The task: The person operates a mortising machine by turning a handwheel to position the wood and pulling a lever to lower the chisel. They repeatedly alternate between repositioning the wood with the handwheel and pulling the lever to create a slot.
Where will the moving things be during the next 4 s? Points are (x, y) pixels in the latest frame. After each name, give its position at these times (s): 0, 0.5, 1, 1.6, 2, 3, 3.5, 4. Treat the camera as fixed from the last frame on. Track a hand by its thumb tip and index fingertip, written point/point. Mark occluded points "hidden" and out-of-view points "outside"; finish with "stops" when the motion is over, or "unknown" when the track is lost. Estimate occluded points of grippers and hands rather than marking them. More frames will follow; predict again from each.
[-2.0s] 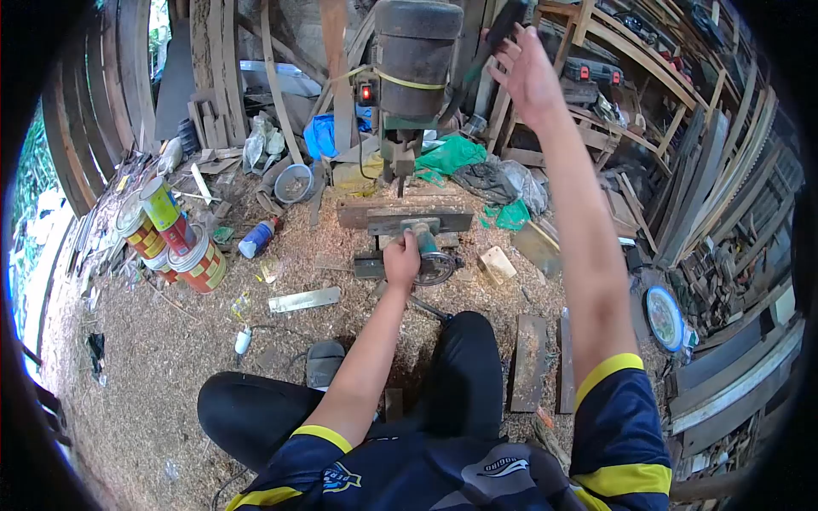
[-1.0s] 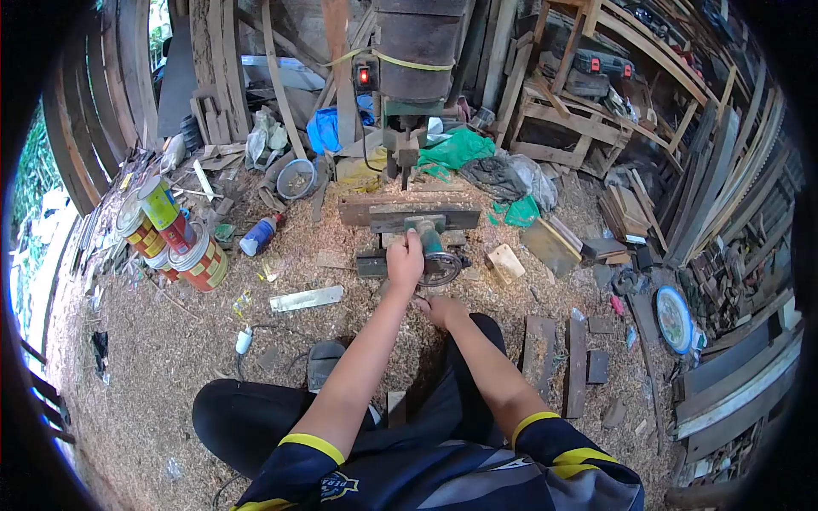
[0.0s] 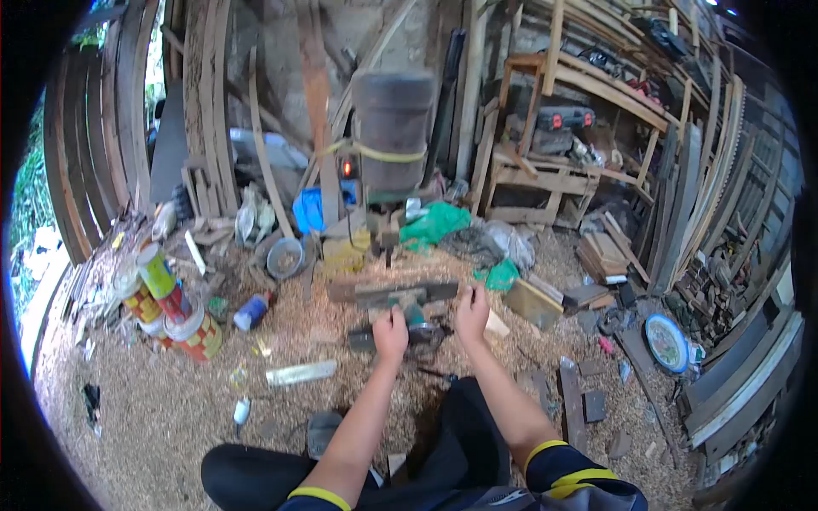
long green lever with black grip: (444, 109) (441, 104) (459, 201) (441, 262) (449, 266) (437, 278) (451, 194) (436, 125)
left hand: (396, 307)/(398, 321) (394, 310)/(397, 323) (395, 309)/(397, 327) (395, 308)/(398, 327) (398, 310)/(400, 326) (402, 314)/(404, 327) (416, 308)/(412, 314) (420, 313)/(414, 322)
right hand: (465, 290)/(463, 292) (453, 11)/(439, 28) (538, 185)/(492, 212) (440, 288)/(437, 297) (440, 308)/(455, 287) (436, 319)/(442, 313) (493, 173)/(467, 177) (462, 294)/(458, 298)

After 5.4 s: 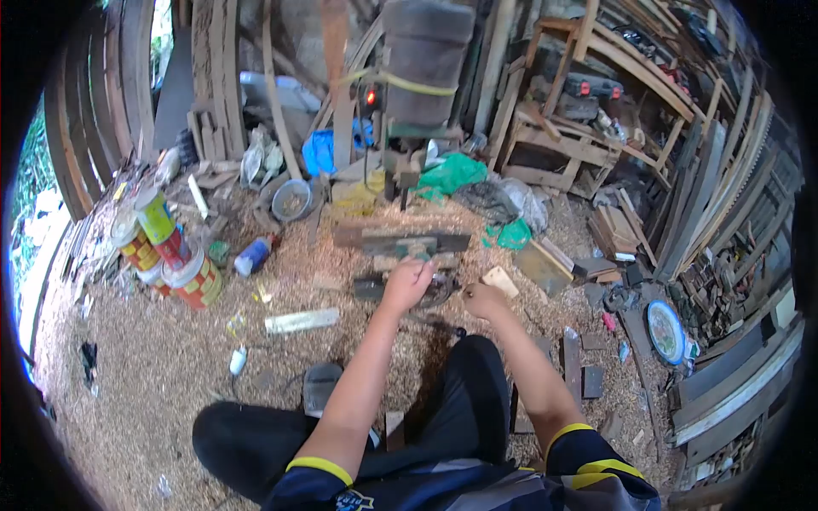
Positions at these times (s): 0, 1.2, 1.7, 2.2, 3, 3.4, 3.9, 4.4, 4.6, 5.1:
long green lever with black grip: (470, 64) (492, 148) (466, 195) (476, 209) (455, 226) (456, 232) (454, 235) (451, 229) (452, 229) (488, 135)
left hand: (431, 264)/(423, 277) (430, 266)/(422, 275) (427, 263)/(422, 274) (422, 267)/(415, 278) (422, 267)/(415, 275) (422, 269)/(414, 276) (422, 269)/(414, 276) (419, 267)/(411, 276) (418, 267)/(414, 276) (417, 262)/(413, 258)
right hand: (461, 296)/(465, 295) (561, 142)/(527, 168) (472, 197)/(470, 236) (467, 234)/(476, 204) (461, 252)/(467, 243) (465, 257)/(465, 250) (458, 263)/(460, 256) (453, 266)/(458, 255) (451, 268)/(461, 254) (534, 128)/(500, 112)

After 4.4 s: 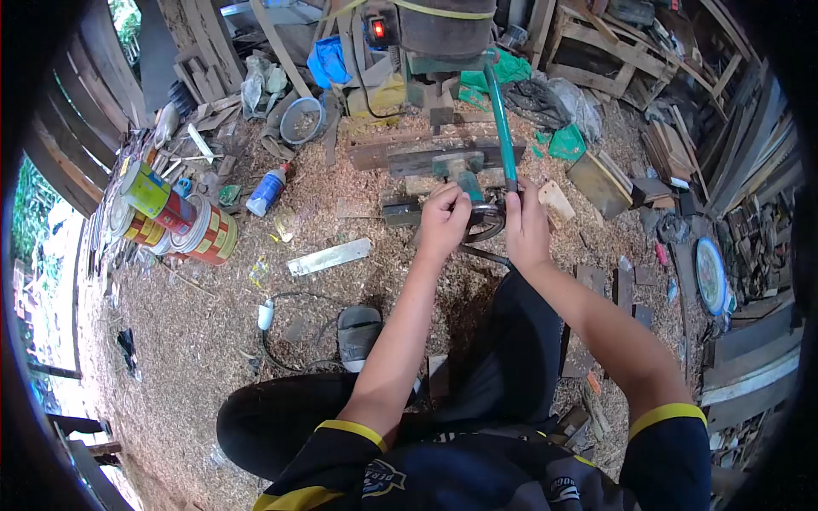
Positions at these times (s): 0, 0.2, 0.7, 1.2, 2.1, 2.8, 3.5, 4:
long green lever with black grip: (505, 143) (506, 143) (567, 20) outside stops
short metal lever with black ball knob: (484, 254) (484, 254) (484, 254) (484, 254) (472, 251) stops
left hand: (466, 195)/(456, 206) (464, 195)/(459, 206) (462, 189)/(457, 184) (459, 186)/(457, 185) (457, 184)/(457, 187) (453, 188)/(454, 191) (461, 189)/(462, 195) (461, 190)/(461, 199)
right hand: (511, 195)/(516, 179) (508, 199)/(519, 178) (668, 25)/outside (546, 130)/(533, 134) (461, 252)/(475, 250) stops

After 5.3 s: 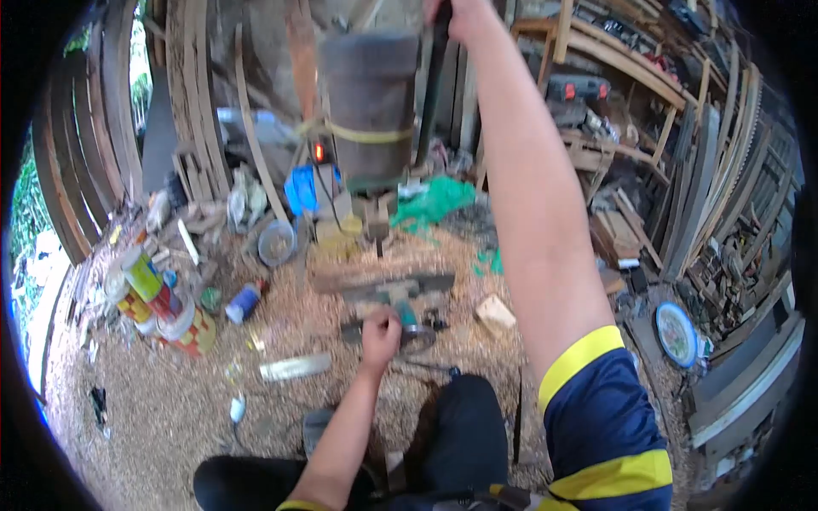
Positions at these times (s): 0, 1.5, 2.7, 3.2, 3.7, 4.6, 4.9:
long green lever with black grip: (433, 79) (442, 269) (434, 283) (433, 276) (431, 271) (445, 178) (415, 113)
right hand: outside (434, 296)/(444, 313) (444, 314)/(442, 313) (447, 313)/(443, 318) (446, 315)/(442, 320) (507, 144)/(484, 124) (457, 194)/(451, 175)

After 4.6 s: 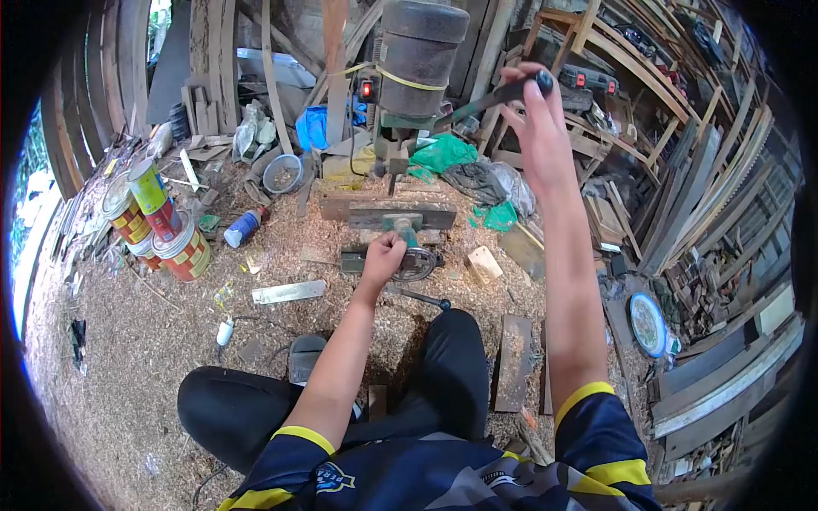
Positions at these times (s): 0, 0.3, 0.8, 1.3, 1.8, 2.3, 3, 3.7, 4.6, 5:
long green lever with black grip: (488, 101) (473, 53) (473, 53) (473, 53) (473, 53) (473, 53) (473, 53) (473, 53) (480, 63) (458, 186)
right hand: (537, 84)/(520, 72) (487, 122)/(481, 112) (416, 296)/(422, 297) (409, 298)/(420, 298) (405, 293)/(419, 296) (405, 293)/(422, 296) (407, 293)/(423, 297) (410, 296)/(423, 298) outside (546, 247)/(483, 255)

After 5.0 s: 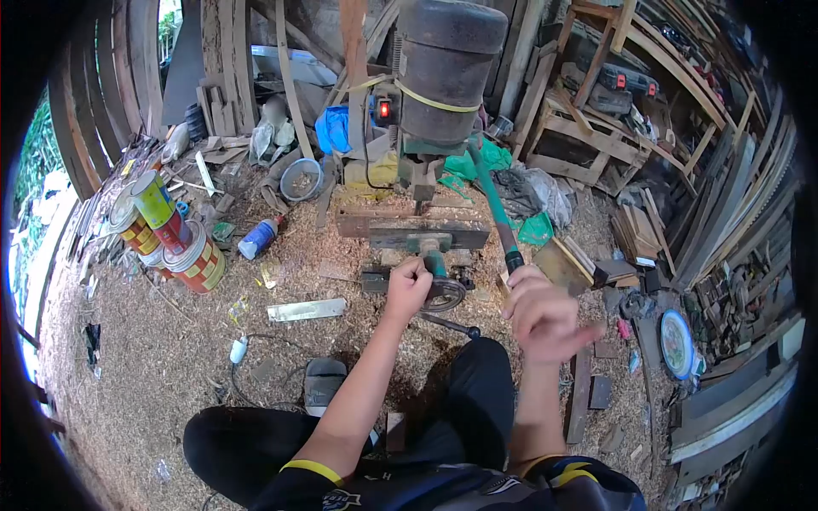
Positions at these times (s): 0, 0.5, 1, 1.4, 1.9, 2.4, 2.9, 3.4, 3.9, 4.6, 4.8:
long green lever with black grip: (501, 224) (489, 226) (477, 236) (471, 235) (471, 227) (530, 105) (508, 43) (508, 43) (508, 43) (508, 43) (507, 25)
right hand: (607, 322)/(528, 319) (485, 267)/(501, 245) (479, 272)/(476, 263) (474, 270)/(476, 256) (473, 274)/(473, 268) (592, 73)/(567, 72) (495, 239)/(491, 243) (437, 326)/(451, 327) (442, 330)/(449, 327) (576, 20)/(542, 26) outside

